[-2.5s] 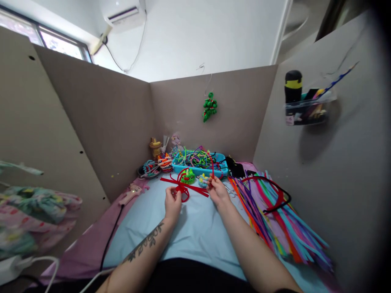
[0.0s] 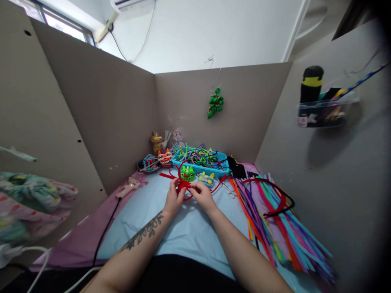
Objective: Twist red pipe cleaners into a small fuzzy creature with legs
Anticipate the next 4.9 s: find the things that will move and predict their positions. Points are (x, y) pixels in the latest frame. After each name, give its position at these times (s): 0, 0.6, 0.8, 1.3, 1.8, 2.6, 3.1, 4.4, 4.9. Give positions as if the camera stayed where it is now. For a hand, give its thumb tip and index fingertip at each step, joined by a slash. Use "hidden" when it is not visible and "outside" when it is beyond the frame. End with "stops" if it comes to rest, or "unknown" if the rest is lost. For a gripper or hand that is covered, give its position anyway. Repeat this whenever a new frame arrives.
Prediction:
left hand: (184, 189)/(179, 179) (186, 192)/(186, 185) (186, 191)/(187, 184) (190, 194)/(193, 188) (186, 192)/(189, 188) (186, 192)/(188, 191) (186, 191)/(188, 191) (186, 192)/(189, 191) (185, 192)/(186, 194)
right hand: (191, 189)/(189, 188) (193, 187)/(191, 190) (192, 189)/(189, 190) (194, 189)/(192, 191) (191, 191)/(188, 192) (191, 193)/(188, 194) stops

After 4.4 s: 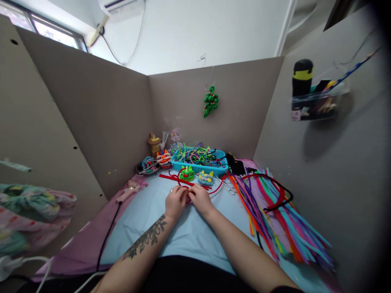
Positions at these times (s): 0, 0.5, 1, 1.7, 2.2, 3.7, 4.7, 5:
left hand: (186, 192)/(189, 191) (185, 192)/(186, 194) (184, 190)/(181, 182) (185, 191)/(186, 190) (186, 193)/(190, 188) (186, 193)/(188, 193) (184, 192)/(185, 191) (185, 191)/(184, 187)

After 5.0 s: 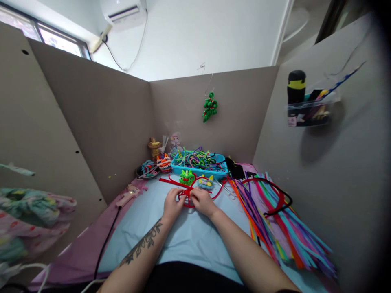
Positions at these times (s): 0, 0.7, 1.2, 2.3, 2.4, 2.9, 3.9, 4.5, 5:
left hand: (185, 196)/(184, 191) (180, 190)/(177, 183) (180, 190)/(176, 181) (181, 192)/(180, 184) (182, 192)/(181, 184) (181, 191)/(175, 183) (184, 193)/(180, 187) stops
right hand: (192, 196)/(189, 199) (189, 195)/(186, 195) (189, 194)/(188, 197) (192, 191)/(190, 191) (192, 191)/(191, 191) (191, 191)/(192, 193) (190, 193)/(189, 198) stops

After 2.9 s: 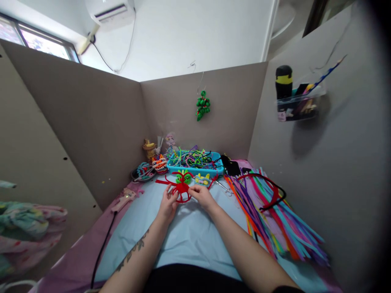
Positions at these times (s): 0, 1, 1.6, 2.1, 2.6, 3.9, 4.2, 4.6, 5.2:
red pipe cleaner creature: (181, 188) (181, 189) (182, 191) (182, 191) (177, 188) (182, 190) (182, 190) (172, 186) (175, 188)
left hand: (177, 192)/(172, 184) (181, 194)/(176, 188) (183, 197)/(178, 189) (181, 195)/(179, 189) (176, 192)/(173, 187) (179, 195)/(177, 188) (180, 195)/(178, 189) (170, 190)/(167, 187) (173, 192)/(171, 187)
right hand: (188, 191)/(188, 193) (187, 194)/(186, 198) (187, 195)/(186, 199) (188, 193)/(187, 197) (210, 182)/(204, 181) (189, 189)/(192, 190) (184, 198)/(188, 194) (186, 197)/(185, 190) (180, 208)/(175, 208)

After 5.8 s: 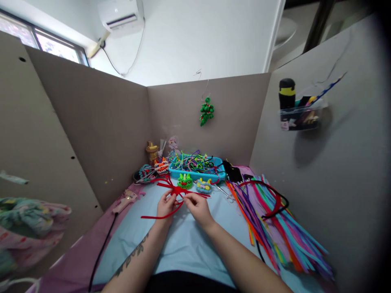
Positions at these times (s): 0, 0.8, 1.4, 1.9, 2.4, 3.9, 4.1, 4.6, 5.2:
left hand: (176, 195)/(173, 191) (182, 199)/(179, 193) (180, 197)/(177, 192) (182, 199)/(179, 192) (184, 200)/(181, 193) (175, 194)/(172, 190) (174, 194)/(171, 190) (176, 194)/(173, 189) (181, 197)/(179, 192)

